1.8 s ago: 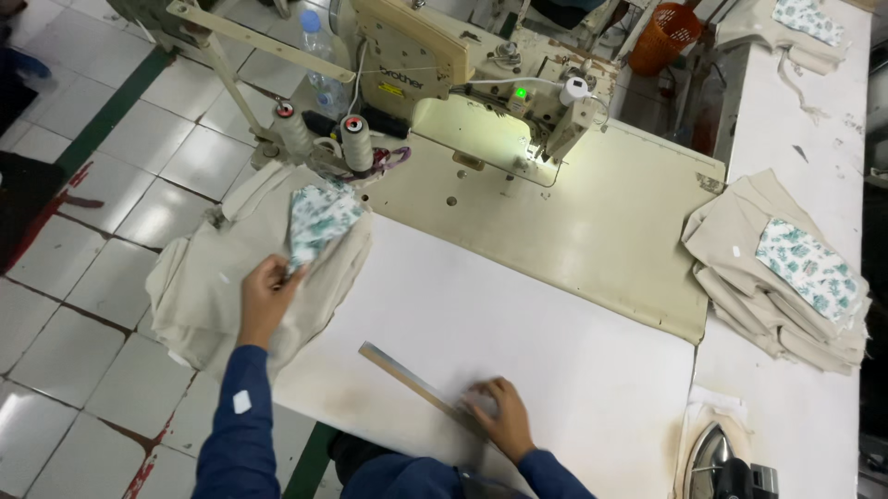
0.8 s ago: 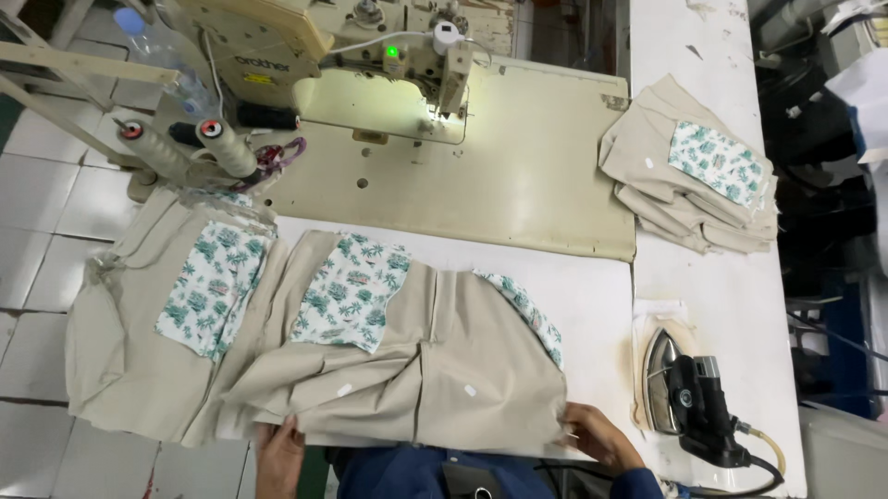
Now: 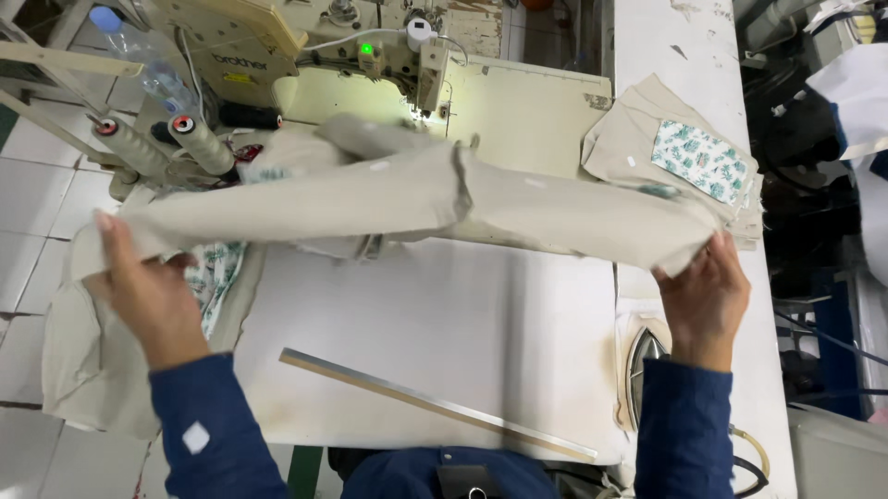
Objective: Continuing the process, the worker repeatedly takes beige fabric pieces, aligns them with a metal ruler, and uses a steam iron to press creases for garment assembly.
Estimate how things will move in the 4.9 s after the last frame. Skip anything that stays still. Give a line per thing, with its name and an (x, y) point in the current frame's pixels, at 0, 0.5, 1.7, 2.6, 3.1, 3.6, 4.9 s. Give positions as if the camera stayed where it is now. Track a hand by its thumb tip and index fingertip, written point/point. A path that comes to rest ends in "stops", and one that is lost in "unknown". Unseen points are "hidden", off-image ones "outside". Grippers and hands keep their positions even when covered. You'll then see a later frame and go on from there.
long metal ruler: (437, 405) (437, 405) (409, 354) (421, 352) (417, 354) (417, 352) (407, 359)
black steam iron: (644, 371) (644, 371) (644, 371) (644, 371) (633, 422) (567, 426) (456, 383)
beige garment piece with floral pockets: (444, 194) (424, 288) stops
left hand: (105, 227)/(133, 220) (254, 362)/(241, 380) (469, 385)/(468, 368) (539, 399)/(537, 401) (539, 399)/(540, 402) (499, 386)/(494, 381) (396, 379)/(388, 371)
right hand: (710, 243)/(706, 227) (568, 383)/(582, 391) (548, 401)/(554, 393) (668, 363)/(712, 355) (619, 412)/(633, 432) (544, 436)/(557, 436) (436, 397)/(457, 397)

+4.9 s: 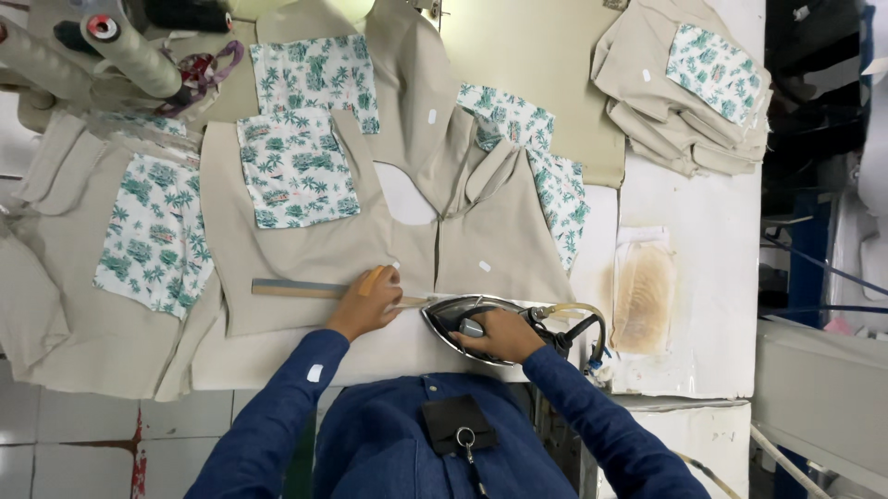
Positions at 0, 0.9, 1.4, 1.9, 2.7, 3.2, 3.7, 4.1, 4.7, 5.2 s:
long metal ruler: (413, 301) (417, 298) (416, 302) (401, 302) (390, 303) (392, 303) (414, 296) (429, 298) (438, 355) (438, 355)
black steam iron: (475, 328) (430, 328) (398, 329) (359, 332) (308, 329) (261, 331) (430, 331) (633, 360) (649, 314) (649, 320)
left hand: (400, 318)/(391, 311) (370, 316)/(362, 315) (343, 322)/(332, 320) (287, 322)/(276, 324) (238, 323)/(233, 321) (182, 397)/(180, 398) (334, 294)/(337, 287) (425, 306)/(423, 306) (406, 299)/(410, 282) (288, 161)/(281, 153)
right hand: (450, 340)/(468, 336) (397, 348)/(421, 344) (365, 345)/(395, 344) (319, 355)/(354, 347) (265, 362)/(303, 346) (199, 369)/(247, 357) (397, 332)/(419, 325) (654, 329)/(651, 361) (682, 281)/(686, 307) (469, 216)/(475, 183)

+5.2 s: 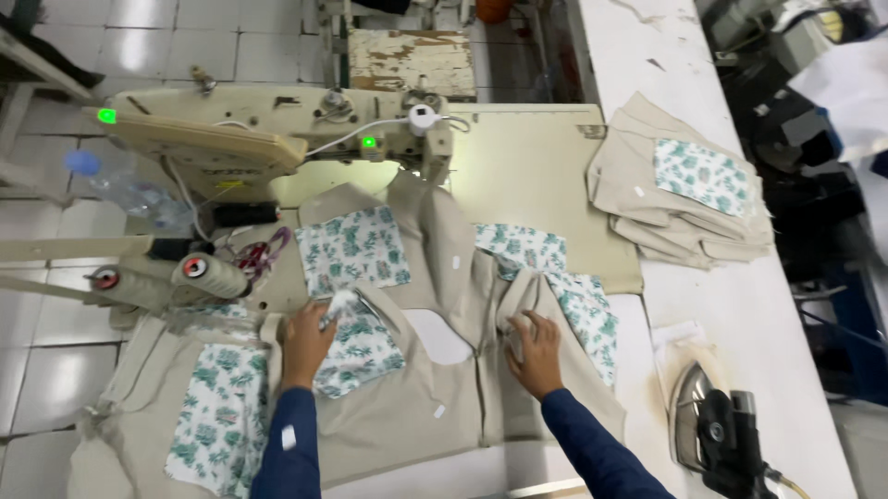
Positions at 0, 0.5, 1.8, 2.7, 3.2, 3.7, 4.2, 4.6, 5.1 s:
long metal ruler: (534, 491) (534, 491) (534, 491) (534, 491) (534, 491) (534, 491) outside outside (504, 488)
beige garment piece with floral pockets: (458, 360) (472, 354) (512, 375) (449, 364) (449, 365) (457, 403) stops
left hand: (339, 325)/(332, 316) (289, 468)/(313, 434) (418, 427)/(387, 379) (344, 457)/(304, 460) (296, 428)/(301, 432) outside outside (406, 493)/(395, 487) (474, 478)/(473, 469)
right hand: (510, 352)/(512, 323) (381, 311)/(379, 313) (770, 493)/outside (589, 413)/(605, 388) (612, 372)/(613, 380) (636, 464)/(652, 450) outside (502, 489)/(499, 481) (620, 484)/(624, 472)

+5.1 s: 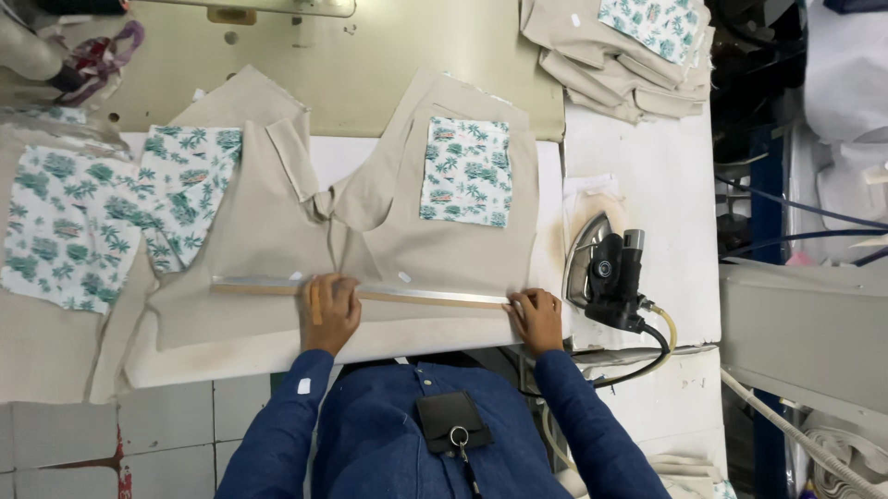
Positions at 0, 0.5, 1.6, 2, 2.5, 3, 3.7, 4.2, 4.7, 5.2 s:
long metal ruler: (368, 292) (367, 292) (371, 292) (387, 297) (381, 302) (384, 302) (375, 299) (366, 303) (329, 310) (326, 307)
black steam iron: (606, 273) (606, 273) (553, 329) (495, 333) (416, 332) (392, 334) (344, 332) (291, 336) (252, 337) (211, 341)
left hand: (357, 301)/(355, 293) (497, 317)/(493, 312) (490, 317)/(492, 313) (421, 317)/(412, 313) (344, 327)/(331, 319) (342, 321)/(335, 322) (297, 326)/(287, 322) (261, 332)/(252, 327) (170, 342)/(166, 343) (161, 344)/(156, 345)
right hand: (507, 313)/(512, 303) (511, 318)/(511, 304) (529, 348)/(542, 341) (483, 359)/(490, 346) (395, 353)/(413, 341) (374, 356)/(393, 347) (320, 361)/(351, 349) (257, 367)/(291, 353) (217, 366)/(252, 349) (170, 372)/(210, 349)

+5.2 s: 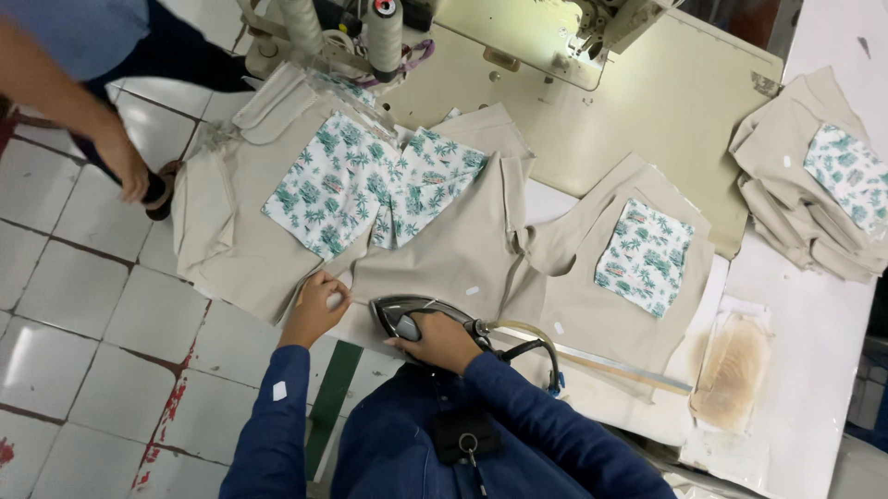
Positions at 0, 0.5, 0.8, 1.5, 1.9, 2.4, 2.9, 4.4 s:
long metal ruler: (520, 338) (520, 338) (520, 338) (560, 356) (550, 346) (560, 343) (512, 367) (512, 367)
black steam iron: (422, 330) (402, 319) (358, 314) (596, 413) (741, 400) (746, 386) stops
left hand: (350, 308)/(346, 307) (288, 352)/(286, 350) (289, 377)/(288, 374) (469, 323)/(468, 325) (482, 333)/(475, 332) (508, 346)/(505, 329) (452, 321)/(455, 314) (454, 315)/(458, 292)
right hand: (388, 343)/(409, 334) (357, 339)/(386, 333) (315, 334)/(352, 330) (594, 406)/(592, 391) (777, 372)/(765, 403) (623, 379)/(627, 351) (543, 340)/(547, 337) (458, 305)/(466, 299)

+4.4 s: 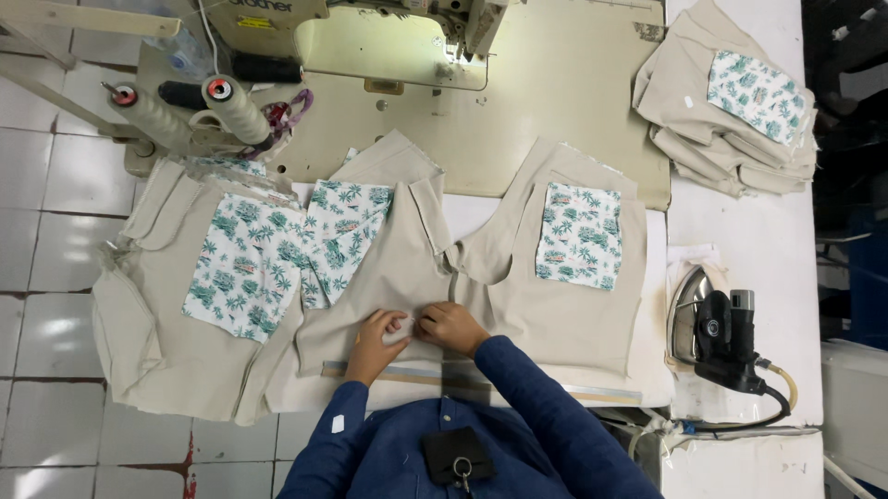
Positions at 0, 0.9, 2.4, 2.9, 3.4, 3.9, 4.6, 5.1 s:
black steam iron: (713, 330) (713, 330) (713, 330) (713, 330) (708, 318) (656, 327) (669, 325) (733, 322)
beige garment piece with floral pockets: (469, 284) (467, 272) (448, 230) (448, 278) (474, 267) stops
left hand: (412, 348)/(409, 324) (387, 172)/(385, 160) (480, 339)/(466, 330) (472, 319)/(488, 317) (418, 324)/(420, 312) (421, 328)/(393, 319) (453, 327)/(412, 336) (446, 336)/(418, 325)
right hand: (413, 337)/(420, 329) (566, 214)/(568, 212) (520, 324)/(527, 313) (508, 303)/(511, 310) (705, 302)/(756, 295) (653, 317)/(657, 322) (659, 318)/(668, 317) (591, 268)/(602, 261)

